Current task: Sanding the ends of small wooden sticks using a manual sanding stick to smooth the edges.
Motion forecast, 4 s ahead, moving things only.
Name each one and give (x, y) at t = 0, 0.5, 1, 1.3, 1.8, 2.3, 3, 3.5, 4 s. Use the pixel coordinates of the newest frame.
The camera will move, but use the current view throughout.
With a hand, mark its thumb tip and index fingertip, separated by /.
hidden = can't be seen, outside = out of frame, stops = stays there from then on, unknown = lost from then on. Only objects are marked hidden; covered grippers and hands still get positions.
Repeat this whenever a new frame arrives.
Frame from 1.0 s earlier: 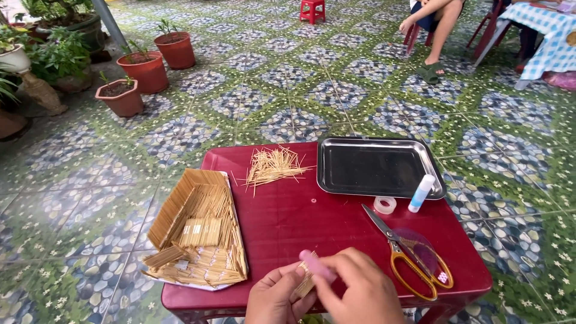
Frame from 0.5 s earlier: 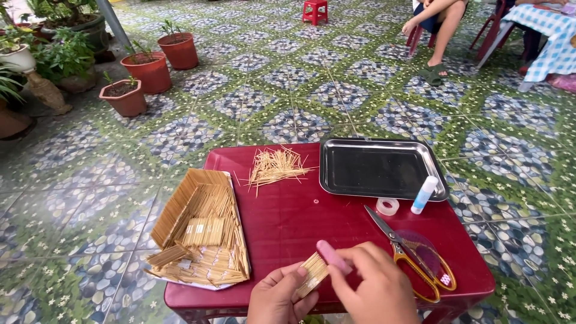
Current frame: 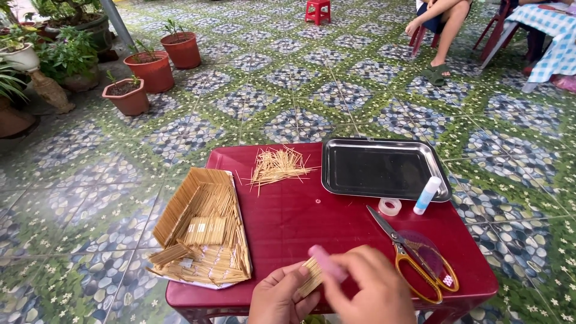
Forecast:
pink sanding stick: (328, 263) (317, 269) (332, 258) (322, 265) (342, 252) (342, 253) (337, 256) (331, 259) (325, 263)
right hand: (326, 274)/(332, 272) (317, 278)/(324, 273) (327, 271)/(334, 270) (320, 276)/(328, 275) (342, 264)/(345, 262) (341, 265)/(343, 263) (331, 268)/(339, 262) (331, 270)/(337, 268) (325, 275)/(332, 272)

